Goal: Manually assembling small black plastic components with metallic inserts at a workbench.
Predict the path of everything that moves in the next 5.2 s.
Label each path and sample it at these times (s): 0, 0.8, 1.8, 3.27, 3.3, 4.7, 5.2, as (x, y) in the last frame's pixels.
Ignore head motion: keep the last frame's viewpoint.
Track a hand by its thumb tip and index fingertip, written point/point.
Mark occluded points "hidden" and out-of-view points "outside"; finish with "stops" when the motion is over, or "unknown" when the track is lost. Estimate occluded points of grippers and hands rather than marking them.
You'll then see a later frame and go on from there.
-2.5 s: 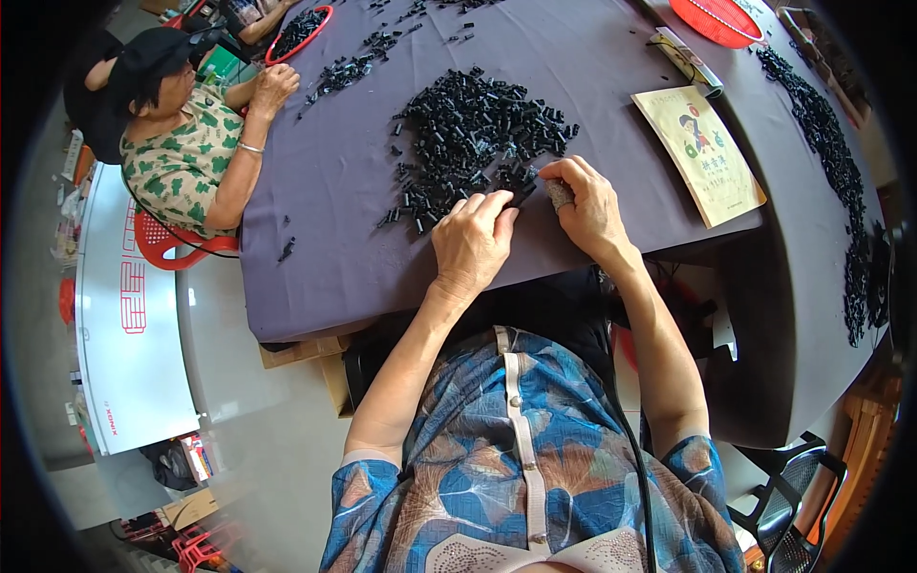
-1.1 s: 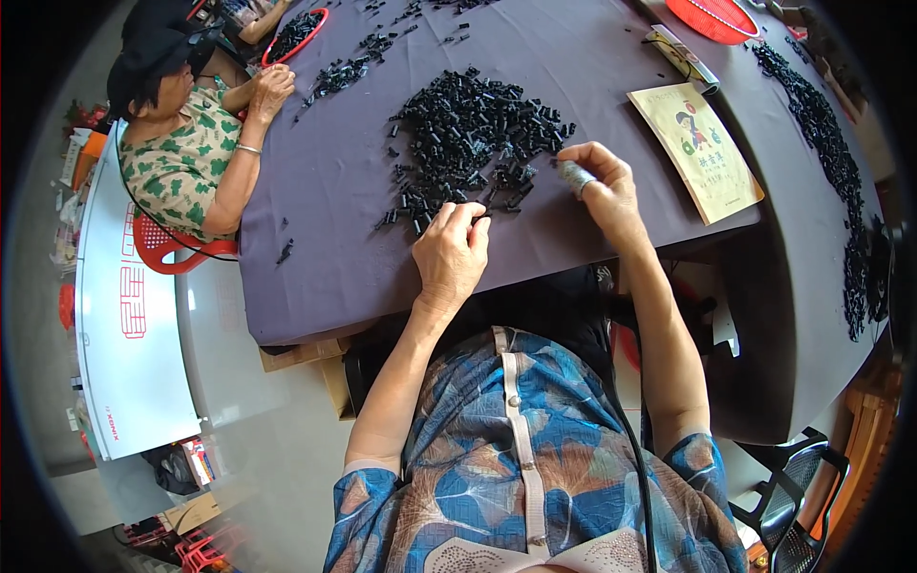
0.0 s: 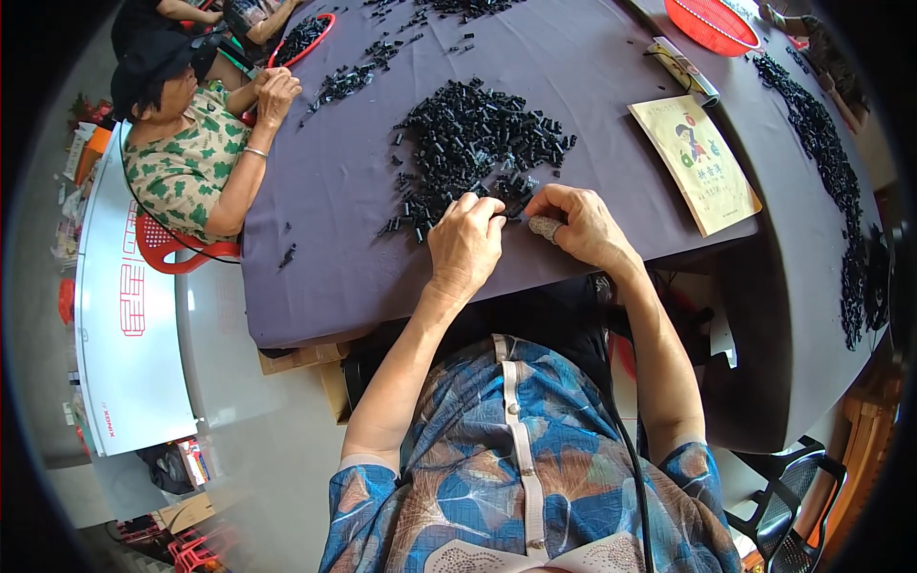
small black plastic tube: hidden (495, 212) (476, 245) (477, 233) (478, 233) (476, 242) (477, 248)
left hand: (500, 218)/(498, 209) (493, 216)/(492, 202) (462, 238)/(467, 233) (461, 237)/(463, 225) (462, 236)/(462, 225) (465, 242)/(460, 230) (468, 250)/(463, 237)
right hand: (544, 225)/(534, 212) (513, 233)/(507, 216) (499, 252)/(495, 238) (503, 247)/(497, 229) (502, 248)/(495, 230) (491, 254)/(489, 240) (491, 252)/(490, 243)

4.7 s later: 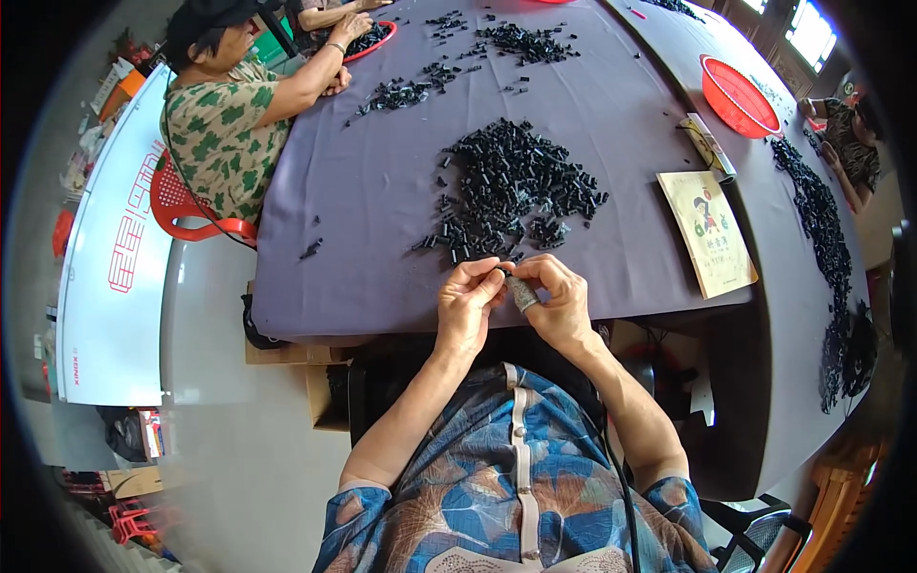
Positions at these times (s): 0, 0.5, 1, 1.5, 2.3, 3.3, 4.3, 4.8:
left hand: (495, 271)/(492, 258) (496, 278)/(494, 266) (488, 270)/(487, 256) (493, 274)/(491, 261) (487, 272)/(487, 261) (489, 274)/(484, 249) (500, 280)/(500, 257) (356, 291)/(371, 287)
right hand: (518, 286)/(519, 272) (518, 284)/(521, 276) (508, 284)/(514, 268) (511, 282)/(513, 278) (511, 284)/(515, 280) (499, 299)/(502, 263) (497, 300)/(504, 281) (525, 264)/(521, 255)

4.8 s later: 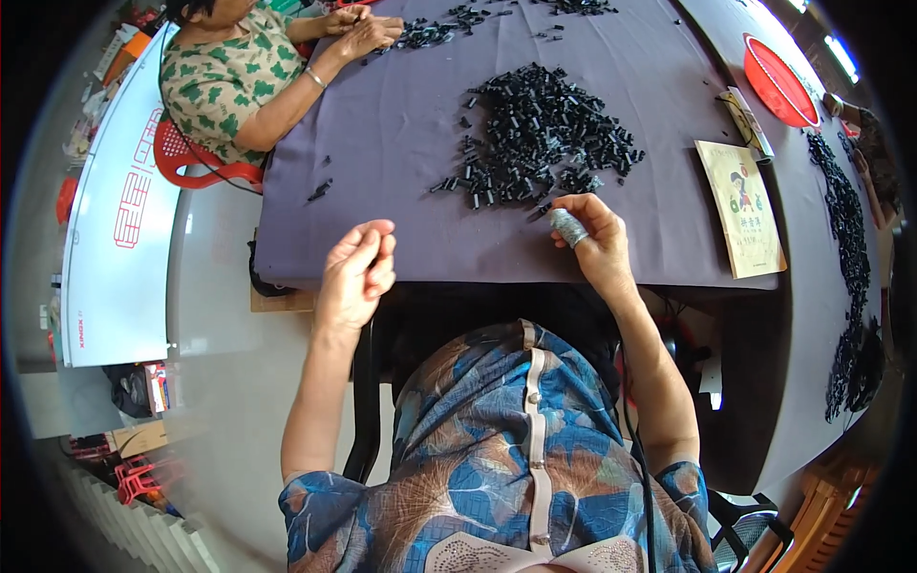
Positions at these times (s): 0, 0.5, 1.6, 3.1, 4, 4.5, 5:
left hand: (373, 230)/(389, 227) (334, 315)/(341, 310) (552, 197)/(558, 176) (530, 194)/(538, 180) (569, 206)/(565, 210) stops
right hand: (558, 216)/(555, 206) (573, 216)/(564, 203) (572, 206)/(571, 179) (594, 181)/(583, 170) (575, 213)/(582, 203) stops

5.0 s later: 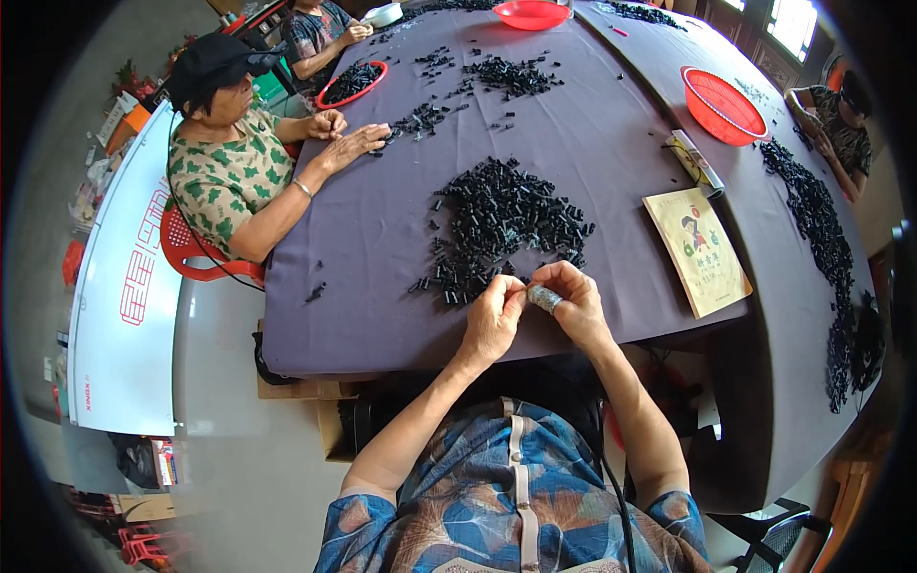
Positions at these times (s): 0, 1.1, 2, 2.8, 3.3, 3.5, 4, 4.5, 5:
small black plastic tube: hidden hidden hidden hidden hidden hidden (536, 240) (548, 267) (524, 293)
left hand: (523, 292)/(520, 291) (515, 288)/(506, 291) (491, 245)/(492, 237) (513, 242)/(517, 240) (545, 250)/(543, 241) (538, 238)/(539, 236) (528, 234)/(537, 232) (550, 267)/(550, 267) (522, 294)/(525, 303)
right hand: (534, 292)/(534, 279) (585, 271)/(576, 257) (593, 260)/(585, 245) (593, 262)/(584, 245) (588, 263)/(581, 248) (587, 265)/(582, 248) (575, 276)/(574, 253) (558, 287)/(554, 268) (545, 311)/(531, 292)

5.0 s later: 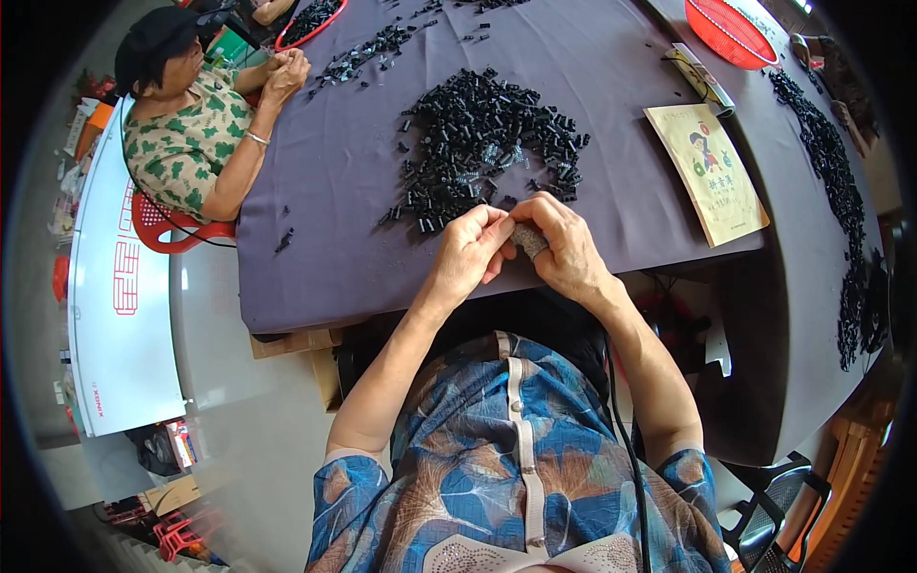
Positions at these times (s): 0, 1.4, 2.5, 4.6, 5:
small black plastic tube: (512, 218) hidden hidden hidden (492, 232)
left hand: (510, 218)/(514, 229) (513, 246)/(506, 248) (504, 240)/(501, 233) (500, 243)/(506, 236) (487, 231)/(486, 237)
right hand: (537, 237)/(520, 215) (535, 258)/(519, 236) (558, 208)/(540, 170) (528, 264)/(503, 241) (514, 251)/(501, 234)

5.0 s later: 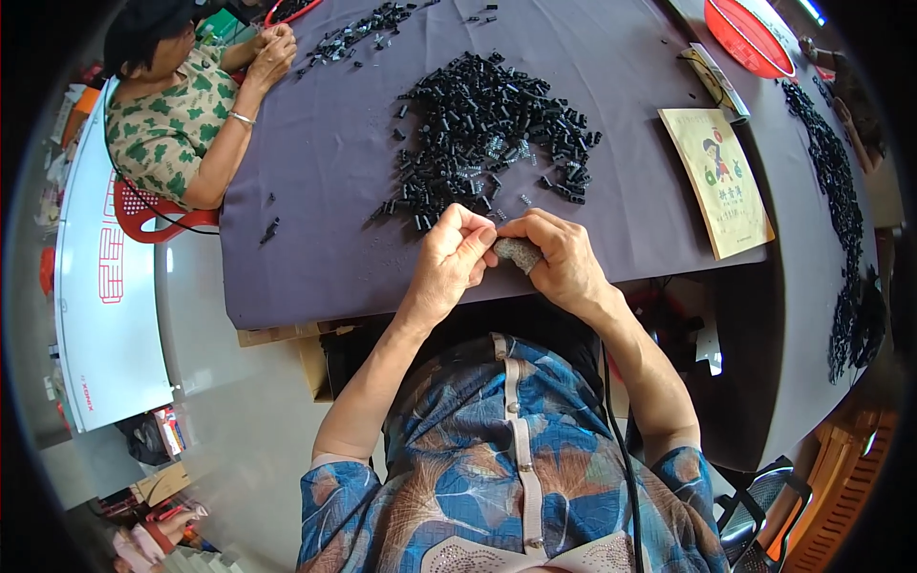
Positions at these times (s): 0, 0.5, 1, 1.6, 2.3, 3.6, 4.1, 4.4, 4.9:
small black plastic tube: (496, 231) (491, 238) (510, 209) (522, 188) (522, 191) (517, 210) (510, 212) (489, 211) hidden
left hand: (491, 229)/(489, 235) (487, 232)/(481, 242) (508, 204)/(506, 210) (517, 188)/(515, 187) (511, 190)/(514, 187) (511, 212)/(502, 205) (510, 207)/(501, 198) (473, 215)/(478, 201) (299, 320)/(302, 314)
right hand: (518, 251)/(506, 233) (513, 247)/(501, 236) (540, 229)/(521, 208) (541, 202)/(528, 187) (534, 204)/(526, 184) (512, 237)/(518, 204) (524, 235)/(511, 205) (514, 240)/(503, 207) (554, 210)/(538, 195)

